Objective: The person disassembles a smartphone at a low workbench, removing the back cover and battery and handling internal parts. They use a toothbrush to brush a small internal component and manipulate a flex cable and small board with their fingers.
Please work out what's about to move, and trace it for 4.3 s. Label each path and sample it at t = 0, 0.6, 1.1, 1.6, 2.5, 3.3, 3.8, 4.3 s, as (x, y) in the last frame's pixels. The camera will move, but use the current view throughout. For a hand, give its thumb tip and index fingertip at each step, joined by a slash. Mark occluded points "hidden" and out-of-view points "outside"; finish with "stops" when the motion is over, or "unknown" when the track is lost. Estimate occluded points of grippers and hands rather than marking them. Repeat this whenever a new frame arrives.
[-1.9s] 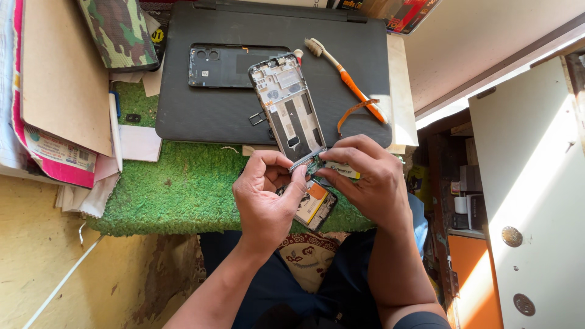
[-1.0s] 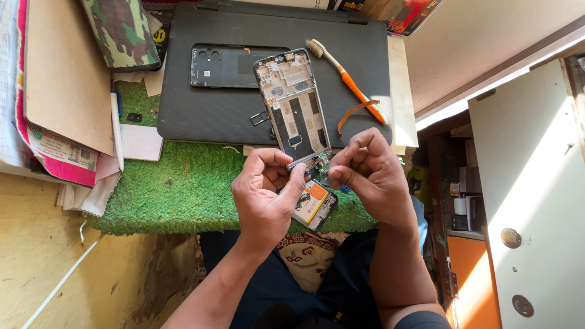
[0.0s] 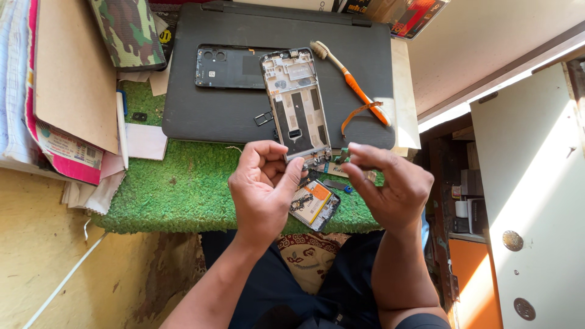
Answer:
silver smartphone inner frame: (295, 103) (308, 103) stops
small green circuit board: (339, 157) (349, 156) (339, 188) (339, 192) (329, 180) (321, 171) (313, 161) (330, 180)
small dark circuit board: (301, 201) (301, 201) (301, 201) (301, 201) (301, 201) (301, 201) (325, 183) (350, 164)
left hand: (300, 161)/(286, 149) (291, 148)/(277, 136) (341, 196)/(339, 177) (337, 196)/(336, 181) (314, 181)/(315, 174) (303, 174)/(301, 168) (300, 169)/(295, 162) (320, 179)/(320, 173)
right hand: (345, 162)/(356, 143) (354, 165)/(379, 142) (344, 190)/(373, 172) (342, 195)/(372, 178) (339, 181)/(347, 175) (332, 177)/(344, 165) (313, 210)/(318, 197) (355, 163)/(360, 157)

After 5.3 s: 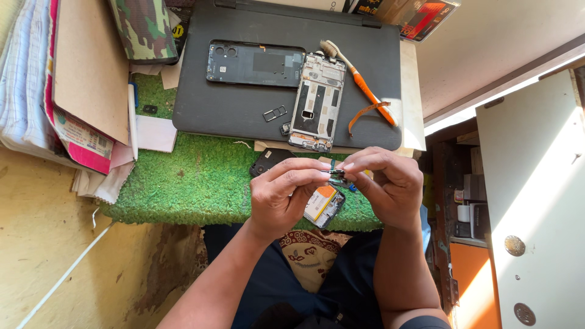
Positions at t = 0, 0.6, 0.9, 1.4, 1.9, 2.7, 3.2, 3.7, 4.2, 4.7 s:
small dark circuit board: (340, 174) (362, 160) (356, 153) (352, 148) (344, 155) (337, 166) (329, 169) (330, 170) (330, 172) (337, 176)
left hand: (324, 178)/(325, 173) (327, 180)/(328, 175) (329, 182)/(328, 175) (330, 183)/(329, 175) (328, 182)/(328, 175) (318, 179)/(318, 171) (315, 176)/(311, 168) (316, 174)/(310, 166) (318, 178)/(311, 172) (328, 182)/(324, 170)
right hand: (346, 173)/(349, 168) (370, 152)/(363, 152) (364, 151)/(359, 145) (363, 152)/(359, 142) (352, 160)/(360, 151) (341, 164)/(345, 159) (342, 173)/(344, 167) (342, 174)/(342, 169) (333, 186)/(343, 170) (337, 179)/(348, 174)

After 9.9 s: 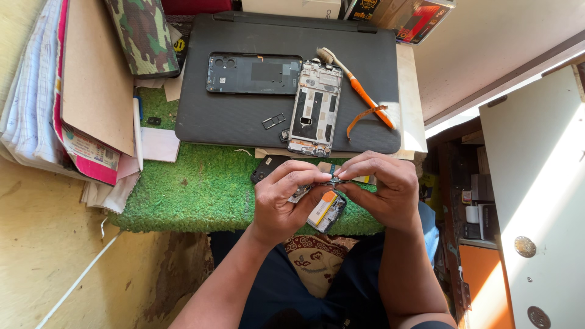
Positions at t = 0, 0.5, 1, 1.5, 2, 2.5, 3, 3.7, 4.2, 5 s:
small green circuit board: (332, 183) (330, 182) (329, 183) (332, 184) (332, 183) (329, 181) (314, 190) (324, 172) (338, 194) (333, 189)
small dark circuit board: (337, 181) (336, 180) (337, 181) (343, 180) (345, 179) (352, 173) (362, 161) (387, 152) (348, 192) (342, 189)
left hand: (330, 187)/(326, 174) (326, 185)/(323, 173) (330, 190)/(326, 174) (324, 185)/(328, 178) (332, 190)/(330, 173) (328, 186)/(327, 171) (307, 187)/(321, 178) (321, 180)/(319, 163) (337, 204)/(332, 187) (331, 199)/(322, 179)
right hand: (336, 186)/(343, 175) (338, 185)/(344, 174) (337, 186)/(346, 177) (338, 195)/(340, 173) (341, 187)/(343, 170) (353, 178)/(358, 163) (371, 161)/(379, 148) (399, 144)/(395, 139) (344, 206)/(356, 170) (345, 195)/(356, 168)

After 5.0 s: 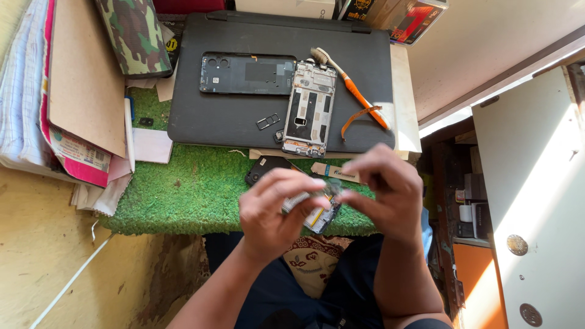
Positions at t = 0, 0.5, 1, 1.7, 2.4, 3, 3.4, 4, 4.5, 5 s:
small green circuit board: (327, 189) (316, 173) (319, 172) (320, 171) (312, 164) stops
small dark circuit board: (336, 190) (332, 179) stops
orange and white toothbrush: (350, 86) (350, 86) (354, 86) (493, 151) (364, 167) (367, 176) (353, 183) (341, 176) (346, 175) (347, 177)
left hand: (325, 199)/(316, 180) (318, 182)/(309, 167) (321, 180)/(314, 167) (322, 179)/(314, 165) (308, 172)/(303, 163) (307, 171)/(302, 164) (305, 169)/(301, 163) (309, 172)/(304, 162) stops
right hand: (340, 196)/(351, 168) (354, 172)/(354, 153) (383, 119)/(390, 114) (438, 162)/(464, 119) (368, 174)/(372, 165) (368, 179)/(372, 174) (362, 179)/(364, 174) (345, 182)/(351, 169) (349, 182)/(356, 167) (350, 183)/(358, 170)

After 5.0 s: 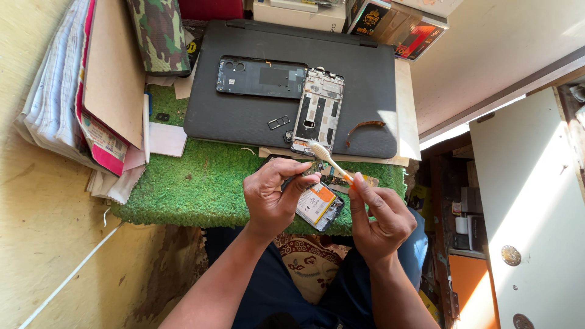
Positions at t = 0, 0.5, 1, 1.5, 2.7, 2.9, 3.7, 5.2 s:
small green circuit board: (315, 167) (317, 164) (320, 167) (322, 185) (319, 184) (320, 185) (320, 187) (304, 170)
orange and white toothbrush: (350, 180) (361, 190) (361, 191) (381, 193) (379, 199) (377, 186) (371, 182) (408, 161)
left hand: (313, 174)/(309, 165) (311, 173)/(309, 164) (313, 175)/(311, 167) (323, 187)/(318, 180) (314, 184)/(316, 174) (312, 183)/(313, 174) (311, 186)/(310, 176) (296, 172)/(295, 161)
right hand: (352, 187)/(360, 175) (365, 193)/(369, 183) (367, 193)/(370, 184) (353, 198)/(366, 185) (381, 200)/(378, 181) (383, 192)/(379, 174) (379, 189)/(375, 173) (407, 170)/(401, 159)

